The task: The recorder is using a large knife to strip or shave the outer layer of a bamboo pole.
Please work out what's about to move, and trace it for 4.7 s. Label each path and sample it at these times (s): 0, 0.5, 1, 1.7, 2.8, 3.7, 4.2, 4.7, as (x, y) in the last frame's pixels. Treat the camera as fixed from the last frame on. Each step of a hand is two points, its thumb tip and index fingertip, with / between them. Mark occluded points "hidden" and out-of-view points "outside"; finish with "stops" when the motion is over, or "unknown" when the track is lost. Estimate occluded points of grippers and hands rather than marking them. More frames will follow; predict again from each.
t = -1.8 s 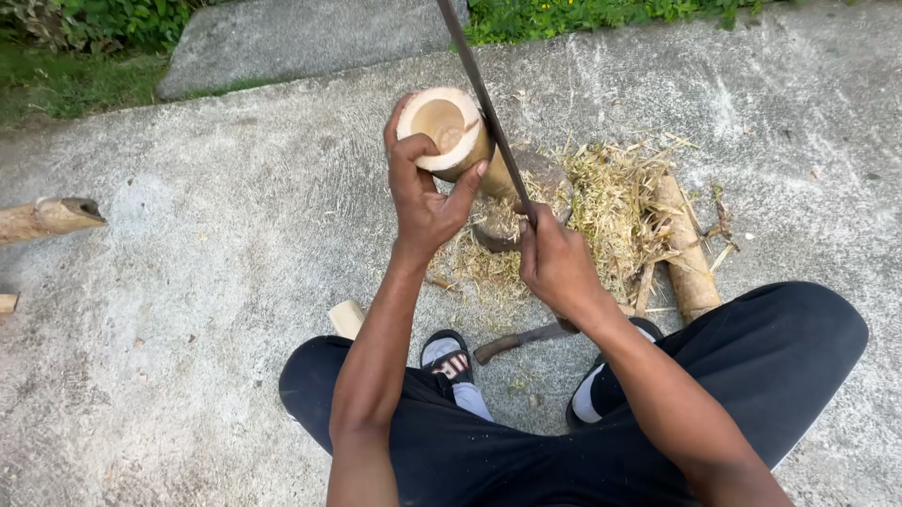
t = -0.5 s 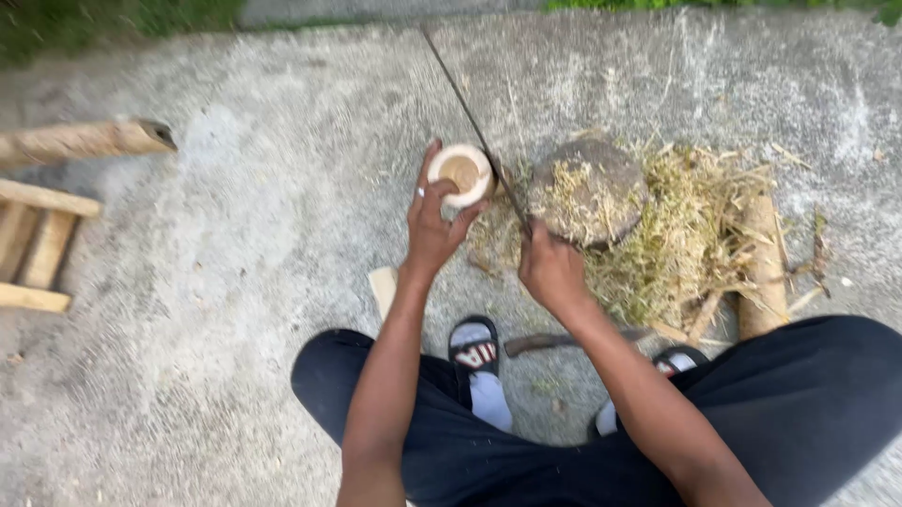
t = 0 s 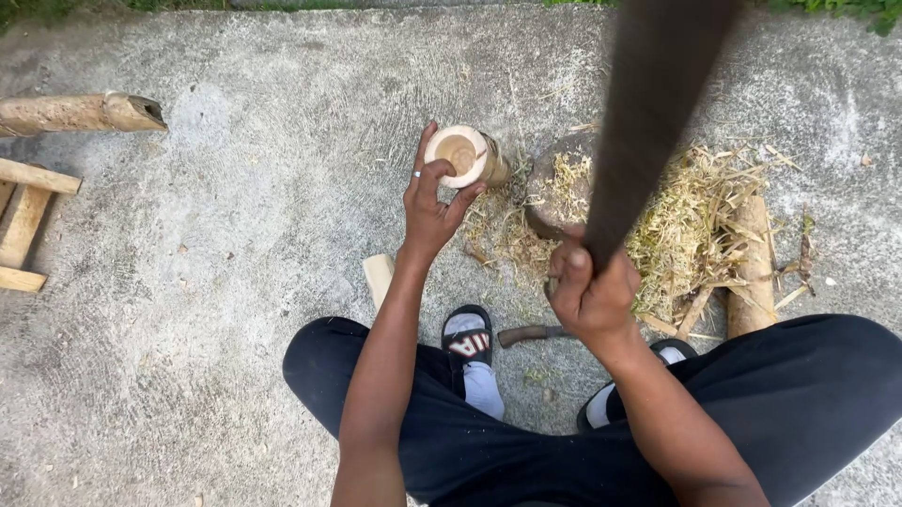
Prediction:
long machete: (648, 113) (502, 117) (492, 142) (493, 153) (574, 142) (494, 138) (493, 154) (481, 147)
left hand: (484, 184)/(454, 167) (479, 189)/(449, 172) (480, 195)/(454, 180) (479, 188)/(449, 174) (477, 184)/(448, 168) (469, 177)/(442, 162) (476, 192)/(449, 175) (468, 195)/(443, 187)
right hand: (570, 245)/(566, 229) (534, 235)/(531, 231) (525, 244)/(532, 226) (524, 250)/(531, 242) (530, 237)/(530, 232) (525, 234)/(529, 238) (520, 234)/(524, 230) (518, 244)/(522, 255)

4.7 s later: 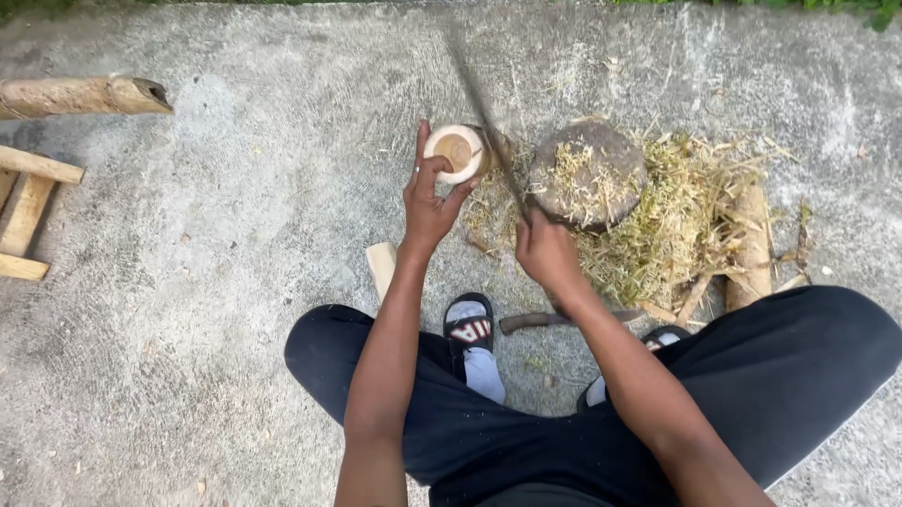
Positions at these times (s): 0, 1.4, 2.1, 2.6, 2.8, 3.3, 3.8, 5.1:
thick hollow bamboo pole: (472, 152) (473, 152) (466, 155) (456, 157) (456, 156) (483, 165) (486, 172) (482, 172)
long machete: (489, 130) (490, 129) (500, 115) (542, 213) (527, 155) (471, 143) (463, 165) (478, 137)
left hand: (477, 178)/(451, 169) (478, 182)/(455, 170) (471, 183)/(445, 170) (444, 179)/(420, 169) (443, 176)/(416, 172) (488, 198)/(448, 190) (480, 207)/(447, 203) (483, 204)/(447, 199)
right hand: (525, 228)/(529, 239) (518, 221)/(525, 229) (520, 216)/(518, 230) (544, 240)/(549, 245) (537, 233)/(535, 228) (521, 225)/(520, 209) (513, 237)/(516, 236) (521, 228)/(524, 229)

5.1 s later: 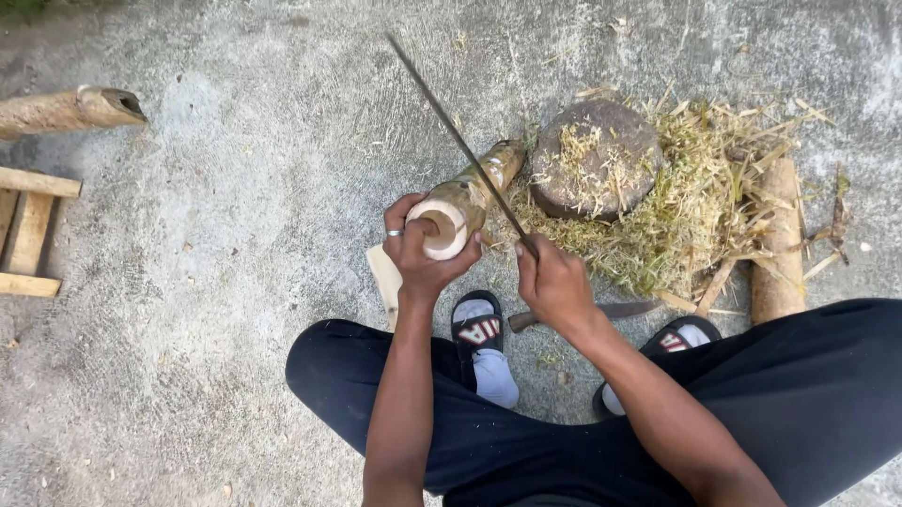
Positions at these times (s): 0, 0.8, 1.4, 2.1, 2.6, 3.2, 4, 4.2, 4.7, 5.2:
long machete: (467, 149) (528, 172) (462, 166) (479, 147) (496, 136) (508, 175) (487, 141) (501, 180) (476, 161) (479, 161)
left hand: (476, 229)/(435, 229) (451, 223)/(396, 201) (476, 231)/(426, 187) (481, 232)/(430, 186) (482, 227)/(430, 184) (487, 231)/(436, 186) (478, 226)/(426, 179) (485, 228)/(435, 183) (479, 229)/(428, 182) (472, 234)/(420, 189)
right hand: (520, 249)/(523, 249) (555, 246)/(558, 245) (519, 250)/(525, 246) (526, 256)/(526, 255) (532, 258)/(532, 259) (533, 255)/(534, 249) (523, 249)/(527, 254) (526, 245)/(526, 246) (525, 249)/(530, 249) (540, 248)/(545, 250)

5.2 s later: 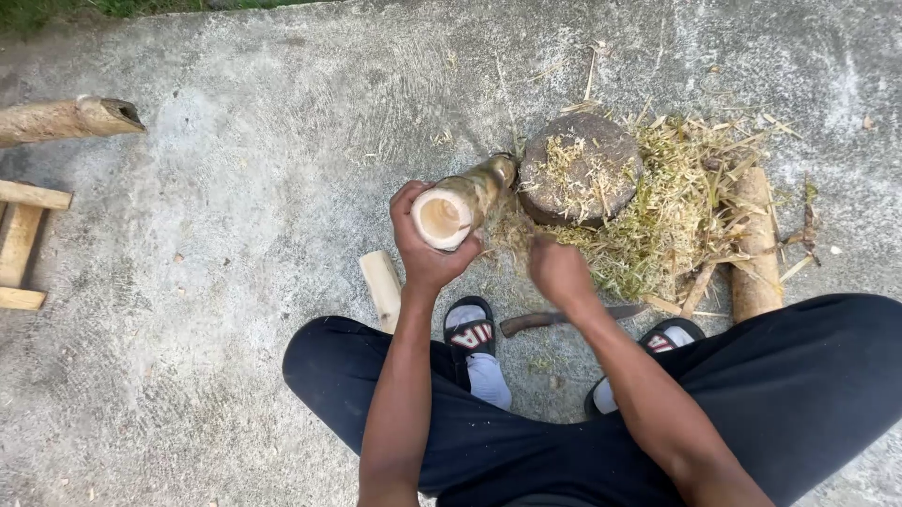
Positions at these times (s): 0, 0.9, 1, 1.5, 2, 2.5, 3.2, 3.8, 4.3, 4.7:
long machete: (477, 162) (482, 162) (464, 156) (470, 170) (461, 172) (462, 170) (442, 177) (460, 177) stops
right hand: (538, 247)/(544, 249) (524, 245)/(526, 251) (516, 245)/(519, 247) (518, 246)/(522, 250) (515, 254)/(518, 256) (514, 249)/(520, 251) (513, 254)/(518, 252) (513, 253)/(519, 252) (512, 255)/(519, 259) (513, 253)/(519, 252)

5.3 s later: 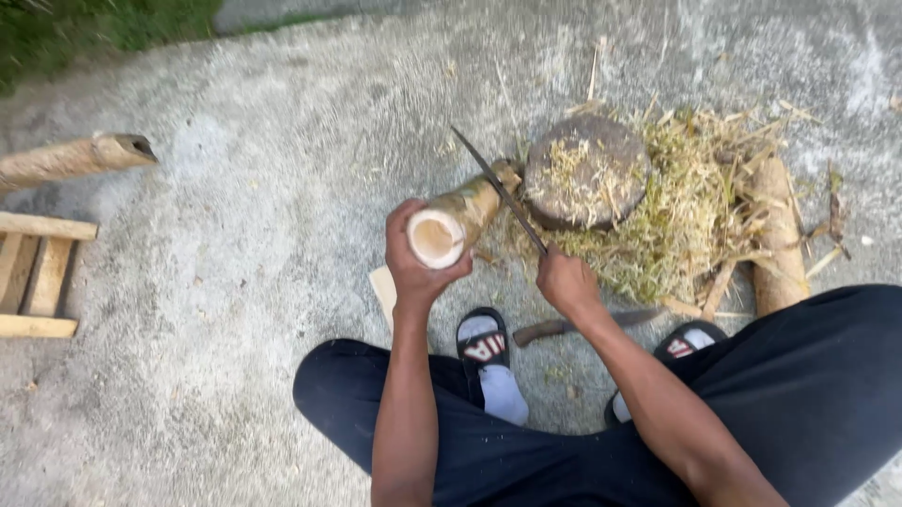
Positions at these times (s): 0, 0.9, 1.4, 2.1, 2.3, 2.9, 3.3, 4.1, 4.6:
thick hollow bamboo pole: (468, 210) (464, 206) (462, 227) (457, 216) (446, 226) (457, 207) (473, 220) stops
long machete: (503, 194) (519, 204) (505, 183) (502, 173) (525, 214) (467, 161) (433, 200) (443, 195) (440, 193)
left hand: (472, 247)/(420, 204) (469, 243)/(418, 196) (474, 265)/(414, 205) (452, 243)/(380, 199) (428, 267)/(348, 216) (447, 253)/(380, 197) (482, 279)/(407, 231) (470, 284)/(412, 226) (463, 279)/(408, 224)
right hand: (540, 254)/(548, 255) (552, 268)/(554, 270) (542, 258)/(546, 263) (537, 245)/(539, 260) (544, 250)/(548, 271) (529, 250)/(521, 271) (507, 273)/(499, 291) (508, 266)/(512, 289) (513, 279)/(510, 303)

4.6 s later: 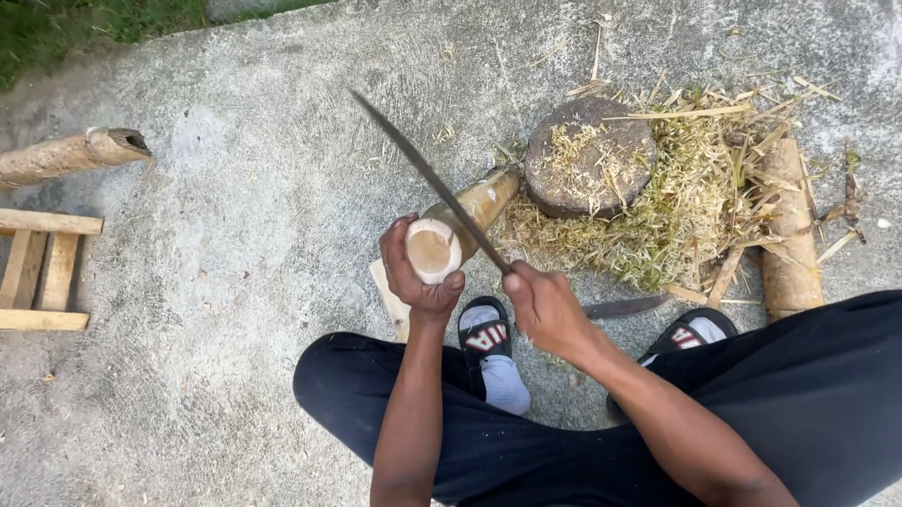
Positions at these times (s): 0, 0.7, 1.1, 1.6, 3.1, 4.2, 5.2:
long machete: (437, 184) (442, 190) (440, 189) (434, 197) (410, 212) (440, 194) (415, 216)
left hand: (461, 279)/(403, 220) (458, 268)/(404, 217) (460, 272)/(402, 220) (457, 276)/(399, 221) (428, 270)/(385, 230) (425, 267)/(380, 226) (410, 261)/(377, 227)
right hand: (515, 276)/(513, 298) (507, 262)/(512, 280) (504, 259)/(509, 274) (506, 280)/(506, 290) (493, 279)/(500, 294) (499, 264)/(504, 282) (491, 270)/(495, 291)

